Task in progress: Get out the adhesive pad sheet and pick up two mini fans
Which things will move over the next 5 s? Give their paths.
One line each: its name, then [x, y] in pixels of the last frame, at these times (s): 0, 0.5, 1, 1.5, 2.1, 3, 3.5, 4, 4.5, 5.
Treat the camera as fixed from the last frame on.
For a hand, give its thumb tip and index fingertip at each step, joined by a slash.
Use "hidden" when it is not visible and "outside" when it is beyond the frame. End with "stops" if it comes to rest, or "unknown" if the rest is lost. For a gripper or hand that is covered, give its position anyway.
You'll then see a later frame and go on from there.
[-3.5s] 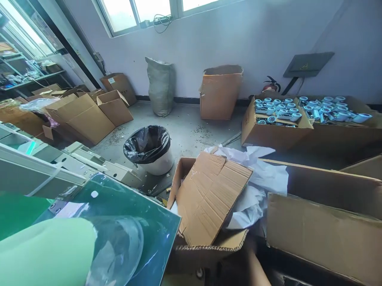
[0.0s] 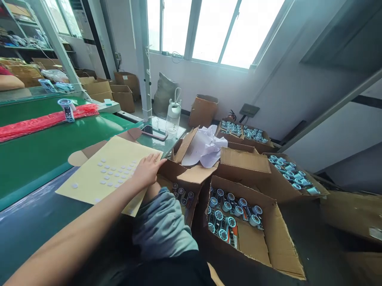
open cardboard box with creased flaps and a few fans: [179, 195] [179, 195] [179, 195] [179, 195] [179, 195] [179, 195] [179, 195] [179, 195] [179, 195] [192, 153]
left hand: [153, 173]/[165, 161] [156, 175]/[159, 167] [155, 172]/[156, 169] [154, 173]/[158, 172] [159, 177]/[160, 170] [157, 176]/[158, 170] [146, 178]/[158, 165] [169, 161]/[170, 149] [167, 148]/[172, 140] [166, 150]/[173, 141]

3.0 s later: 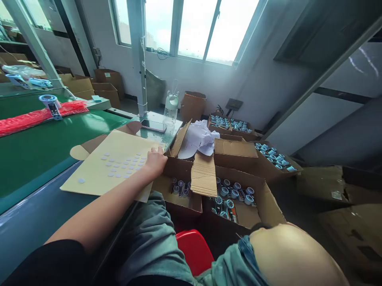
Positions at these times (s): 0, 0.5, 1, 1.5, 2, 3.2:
open cardboard box with creased flaps and a few fans: [179, 189] [179, 189] [179, 189] [179, 189] [176, 180] [174, 189]
left hand: [164, 164]/[163, 159] [153, 167]/[163, 154] [172, 150]/[172, 138] [167, 139]/[171, 132] [167, 141]/[172, 132] [172, 143]/[176, 132]

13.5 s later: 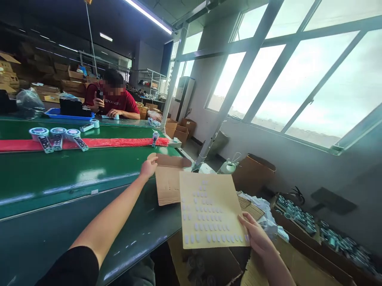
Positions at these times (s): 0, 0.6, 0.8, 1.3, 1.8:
yellow adhesive pad sheet: [212, 211] [164, 203] [159, 206] [151, 202] [151, 202]
flat brown cardboard piece with rounded tabs: [169, 181] [144, 129] [156, 135] [194, 194] [189, 196]
left hand: [160, 160]/[158, 158] [119, 111]/[129, 100] [138, 121]/[151, 112] [178, 215]/[191, 219] [177, 218]/[182, 216]
right hand: [237, 216]/[242, 216] [188, 199]/[187, 201] [184, 199]/[183, 201] [223, 191]/[208, 189] [204, 199]/[206, 198]

